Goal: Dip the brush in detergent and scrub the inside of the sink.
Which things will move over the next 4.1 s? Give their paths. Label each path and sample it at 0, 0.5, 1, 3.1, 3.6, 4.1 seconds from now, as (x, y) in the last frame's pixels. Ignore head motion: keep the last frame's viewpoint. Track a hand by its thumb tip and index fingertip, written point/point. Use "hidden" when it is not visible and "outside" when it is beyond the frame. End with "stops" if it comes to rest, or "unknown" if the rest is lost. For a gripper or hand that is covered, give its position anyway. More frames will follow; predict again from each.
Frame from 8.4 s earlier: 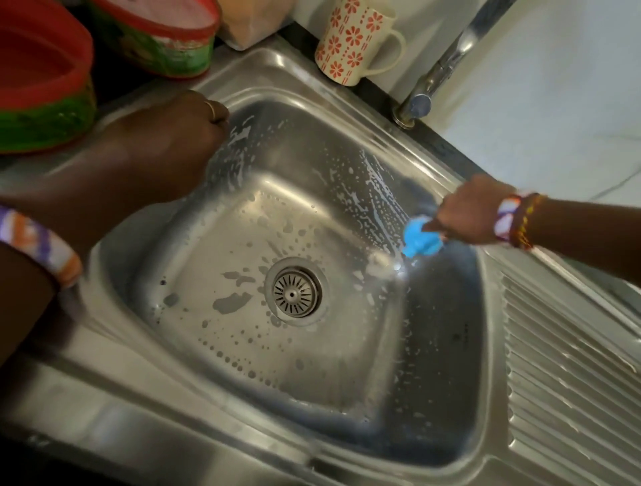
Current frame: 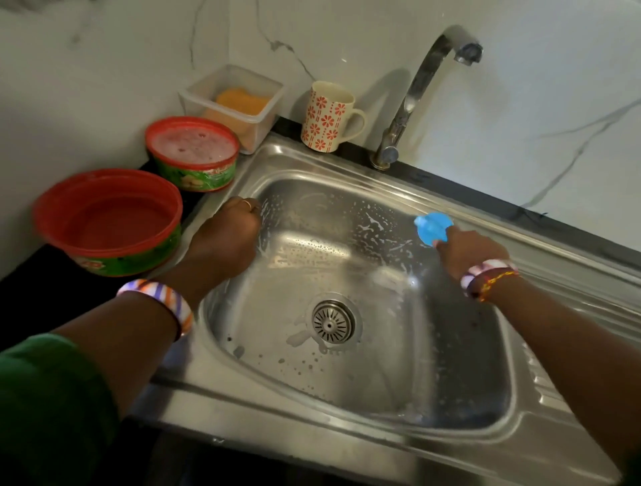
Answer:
blue scrub brush: (437, 229) (207, 94) (197, 88) (355, 173) (357, 170) (290, 154)
left hand: (245, 227)/(252, 220) (237, 254)/(256, 239) (240, 251)/(259, 239) (227, 267)/(238, 262) (236, 257)/(238, 253) (231, 268)/(236, 258)
right hand: (437, 238)/(444, 235) (216, 111)/(218, 110) (207, 102)/(211, 103) (373, 179)/(374, 178) (367, 176)/(368, 176) (310, 172)/(311, 171)

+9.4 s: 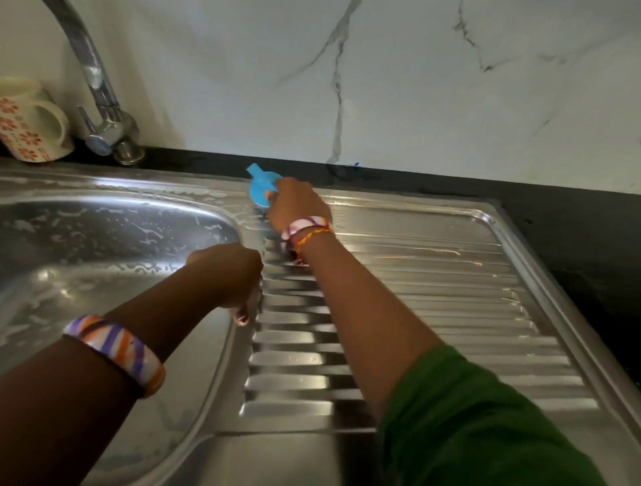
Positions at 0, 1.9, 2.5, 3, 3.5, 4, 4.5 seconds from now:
blue scrub brush: (266, 188) (261, 207) (241, 213) (249, 288) (244, 331) (240, 357) (218, 479)
left hand: (247, 317)/(253, 278) (252, 313)/(259, 268) (252, 311)/(226, 282) (231, 378)/(215, 369) (227, 379)/(215, 344) (196, 395)/(204, 371) outside
right hand: (283, 192)/(286, 189) (257, 207)/(263, 199) (246, 220)/(258, 230) (253, 287)/(266, 309) (248, 339)/(262, 368) (234, 378)/(257, 377) outside/(228, 478)

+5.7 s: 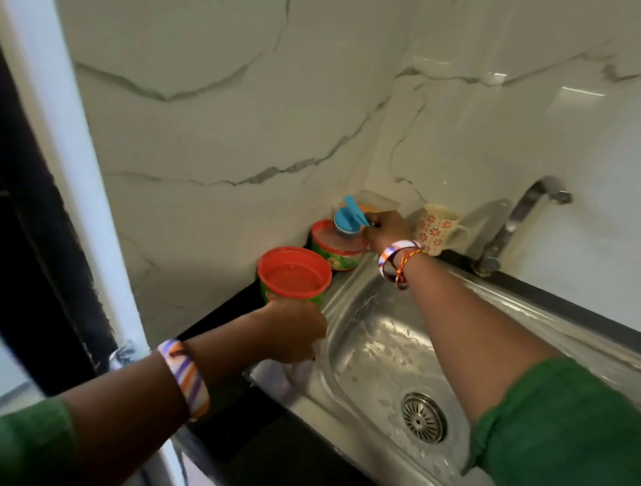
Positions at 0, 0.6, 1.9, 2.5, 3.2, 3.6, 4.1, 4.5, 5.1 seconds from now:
blue scrub brush: (354, 217) (340, 225) (455, 270) outside outside outside outside outside outside
left hand: (313, 347)/(317, 335) (308, 359)/(318, 335) (343, 370)/(343, 344) outside outside outside outside outside outside
right hand: (364, 231)/(358, 222) (354, 228)/(351, 223) (463, 294)/(457, 271) outside outside unknown

